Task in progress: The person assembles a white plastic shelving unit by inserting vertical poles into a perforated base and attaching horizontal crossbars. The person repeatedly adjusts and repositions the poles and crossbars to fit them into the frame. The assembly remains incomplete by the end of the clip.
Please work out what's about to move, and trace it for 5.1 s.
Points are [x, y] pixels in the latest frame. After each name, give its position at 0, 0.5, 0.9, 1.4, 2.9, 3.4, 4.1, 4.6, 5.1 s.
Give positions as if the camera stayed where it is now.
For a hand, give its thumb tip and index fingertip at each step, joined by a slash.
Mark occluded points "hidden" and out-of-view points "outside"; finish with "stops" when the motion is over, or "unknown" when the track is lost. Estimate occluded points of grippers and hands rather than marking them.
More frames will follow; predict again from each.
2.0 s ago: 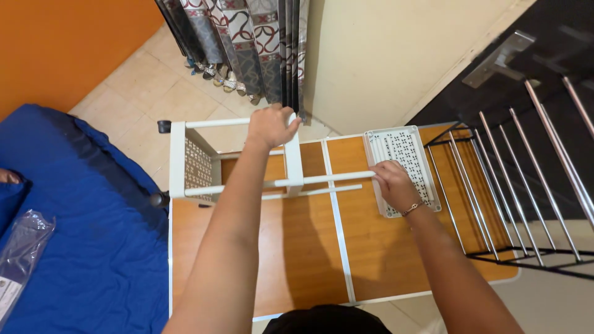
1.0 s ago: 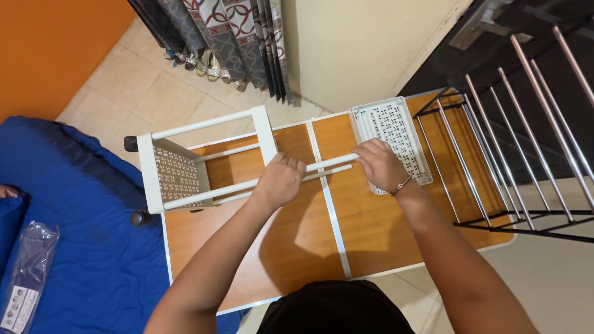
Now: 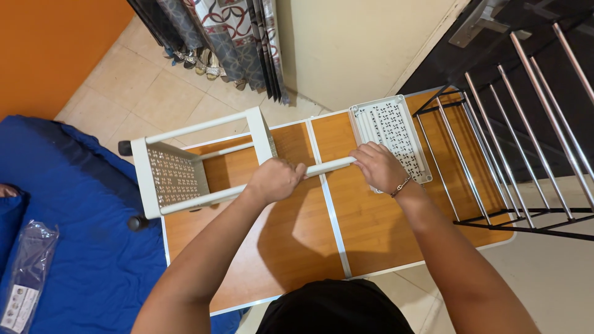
white plastic pole: [329, 166] [329, 166] [330, 169] [335, 170] [393, 146] [389, 152] hidden hidden hidden
white plastic pole: hidden hidden hidden hidden hidden hidden [343, 147] [303, 166] [302, 190]
left hand: [303, 176]/[292, 174] [301, 177]/[291, 177] [304, 178]/[291, 179] [307, 180]/[292, 181] [389, 118]/[379, 104] [390, 125]/[377, 105] [350, 172]/[333, 127] [286, 185]/[273, 147] [287, 188]/[270, 145]
right hand: [357, 163]/[352, 156] [357, 163]/[352, 157] [359, 165]/[353, 158] [359, 166]/[358, 164] [401, 177]/[407, 173] [396, 175]/[398, 172] [352, 185]/[350, 164] [331, 184]/[325, 167] [342, 193]/[332, 190]

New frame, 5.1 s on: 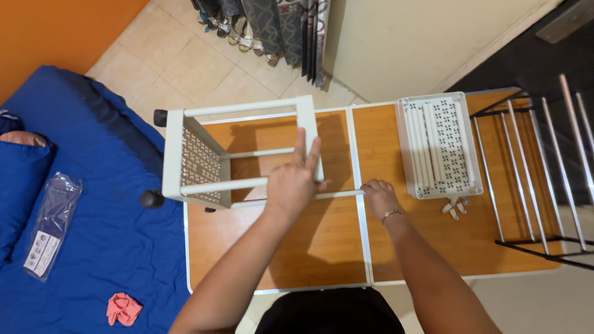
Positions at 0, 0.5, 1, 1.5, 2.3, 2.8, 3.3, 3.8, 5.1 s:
white plastic shelving cart frame: [241, 156] [249, 180] [255, 177] [246, 164] [250, 171] [250, 176] stops
white plastic pole: [345, 194] [357, 242] [356, 221] [353, 225] [358, 231] [360, 235] [366, 238] [373, 231] [363, 232]
left hand: [327, 189]/[317, 141] [320, 120]/[305, 117] [316, 113]/[306, 117] [323, 228]/[316, 190] [317, 217]/[312, 206] [325, 226]/[318, 210] [327, 222]/[318, 221] [331, 225]/[331, 219] [338, 225]/[329, 224]
right hand: [371, 194]/[361, 190] [384, 227]/[378, 220] [388, 221]/[381, 215] [376, 205]/[370, 200] [382, 208]/[376, 201] [379, 213]/[375, 207] [382, 217]/[379, 212] stops

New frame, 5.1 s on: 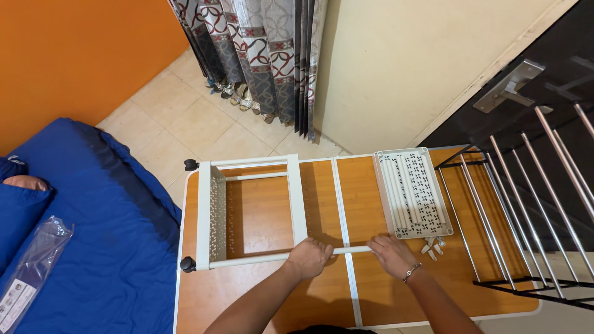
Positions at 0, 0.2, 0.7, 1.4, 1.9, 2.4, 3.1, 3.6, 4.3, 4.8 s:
white plastic shelving cart frame: [251, 212] [251, 212] [251, 211] [238, 205] [238, 205] [238, 205] [238, 205] [242, 206] [257, 200] [253, 201]
white plastic pole: [348, 250] [348, 250] [354, 250] [374, 198] [408, 193] [406, 199] hidden hidden hidden hidden
left hand: [330, 257]/[321, 256] [331, 258]/[321, 257] [336, 257]/[322, 256] [351, 172]/[346, 162] [406, 161]/[398, 152] [405, 170]/[401, 156] [390, 200]/[383, 181] [308, 241]/[284, 208] [291, 254]/[290, 248] [289, 253]/[287, 249]
right hand: [374, 251]/[370, 248] [373, 250]/[369, 246] [378, 251]/[376, 248] [403, 232]/[407, 224] [414, 225]/[419, 223] [410, 227]/[416, 221] [415, 233]/[424, 222] [315, 237]/[317, 227] [304, 226]/[313, 231] [301, 229]/[310, 234]

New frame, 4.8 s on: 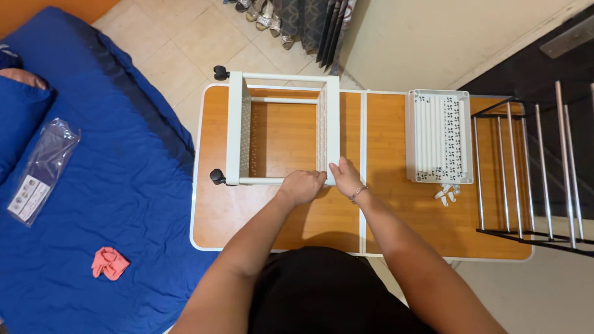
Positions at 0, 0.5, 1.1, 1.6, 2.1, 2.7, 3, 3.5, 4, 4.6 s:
white plastic shelving cart frame: [283, 130] [310, 138] [314, 141] [314, 140] [313, 141] [314, 146] [315, 165] [320, 170] [317, 171] [315, 170]
left hand: [319, 185]/[317, 181] [345, 199]/[345, 185] [349, 196]/[353, 183] [349, 195]/[353, 179] [347, 194]/[353, 179] [357, 206]/[353, 184] [355, 221]/[354, 201] [356, 149]/[350, 125] [356, 124]/[353, 115] [358, 128]/[352, 120]
right hand: [331, 164]/[338, 170] [356, 177]/[362, 179] [359, 179]/[361, 177] [358, 178]/[361, 178] [359, 179]/[361, 177] [356, 189]/[360, 189] [360, 206]/[360, 202] [376, 158]/[384, 148] [361, 129]/[370, 113] [362, 127]/[365, 117]

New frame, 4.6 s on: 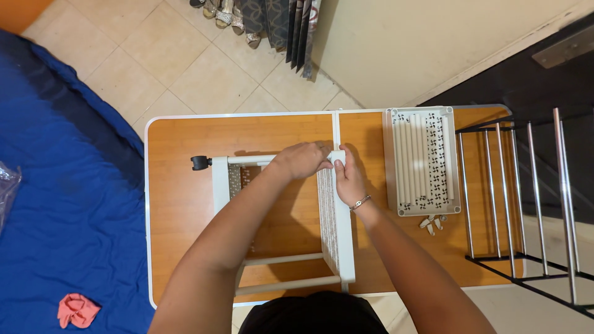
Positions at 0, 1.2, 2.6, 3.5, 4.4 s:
white plastic shelving cart frame: [283, 223] [280, 224] [279, 198] [264, 192] [271, 194]
left hand: [331, 167]/[325, 155] [333, 172]/[330, 147] [256, 153]/[247, 148] [327, 235]/[325, 210] [338, 230]/[331, 212]
right hand: [337, 160]/[342, 146] [336, 162]/[346, 145] [360, 154]/[351, 157] [349, 206]/[338, 200] [351, 210]/[339, 200]

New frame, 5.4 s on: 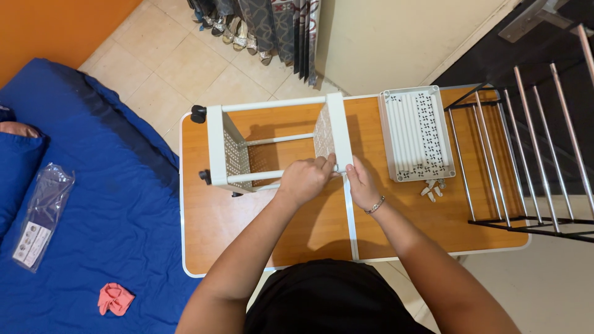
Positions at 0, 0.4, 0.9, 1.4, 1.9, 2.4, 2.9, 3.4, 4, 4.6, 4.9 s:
white plastic shelving cart frame: [278, 144] [288, 149] [274, 148] [271, 145] [270, 177] [270, 173] [267, 166] stops
left hand: [334, 174]/[331, 157] [322, 191]/[322, 170] [234, 177]/[237, 164] [219, 166]/[221, 153] [203, 142]/[207, 133] [224, 127]/[220, 118] [299, 217]/[295, 190] [319, 209]/[313, 199] [320, 211]/[313, 196] stops
right hand: [348, 165]/[339, 161] [358, 171]/[350, 166] [336, 191]/[338, 187] [329, 190]/[330, 190] [329, 188]/[328, 191] [321, 177]/[319, 180] [322, 201]/[320, 202] [325, 194]/[324, 196] stops

